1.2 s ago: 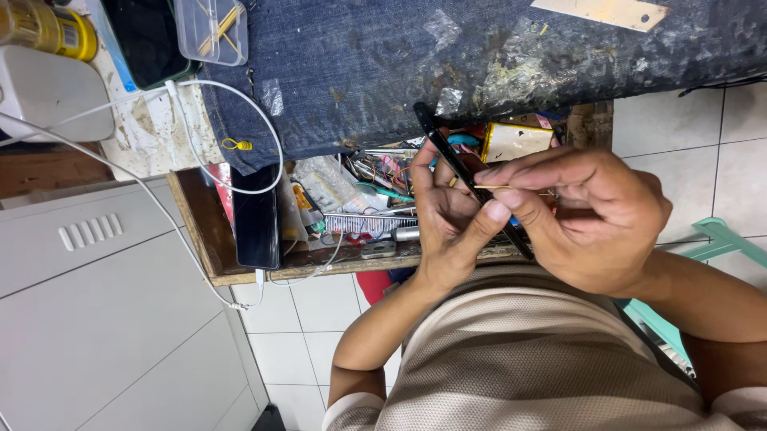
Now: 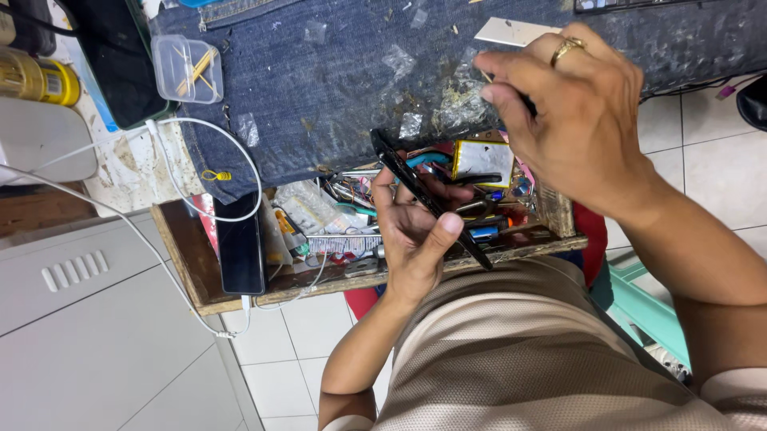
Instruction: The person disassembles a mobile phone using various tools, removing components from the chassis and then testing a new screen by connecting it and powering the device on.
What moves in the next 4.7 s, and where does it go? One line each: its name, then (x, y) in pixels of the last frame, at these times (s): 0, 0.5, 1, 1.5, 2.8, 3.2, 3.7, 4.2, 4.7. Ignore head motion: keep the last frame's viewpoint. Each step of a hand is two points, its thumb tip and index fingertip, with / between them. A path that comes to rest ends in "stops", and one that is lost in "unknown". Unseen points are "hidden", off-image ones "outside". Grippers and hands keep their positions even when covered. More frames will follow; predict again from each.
black smartphone: (430, 199) (428, 199) (433, 197) (430, 182) (429, 176) stops
pale wooden toothpick: (488, 79) (505, 60) stops
yellowish wooden toothpick: hidden hidden (577, 14) (501, 206) (505, 211) (505, 209) stops
left hand: (455, 217)/(405, 158) (455, 218)/(400, 153) (462, 214)/(405, 153) (477, 204)/(410, 154) (479, 196)/(410, 156) stops

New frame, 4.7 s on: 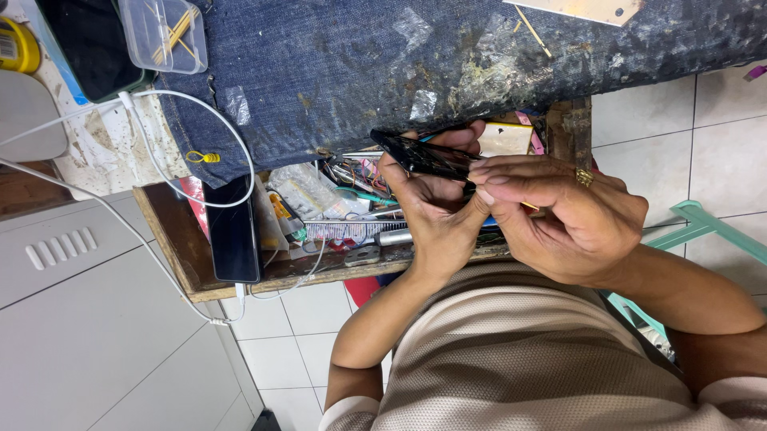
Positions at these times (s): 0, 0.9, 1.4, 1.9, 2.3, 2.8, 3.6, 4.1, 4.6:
left hand: (494, 185)/(418, 139) (493, 183)/(418, 139) (496, 179)/(393, 128) stops
right hand: (481, 187)/(495, 177) (488, 183)/(498, 173) (487, 182)/(502, 175) (488, 180)/(499, 173) (484, 180)/(499, 173) (494, 178)/(503, 175) (485, 189)/(494, 175) stops

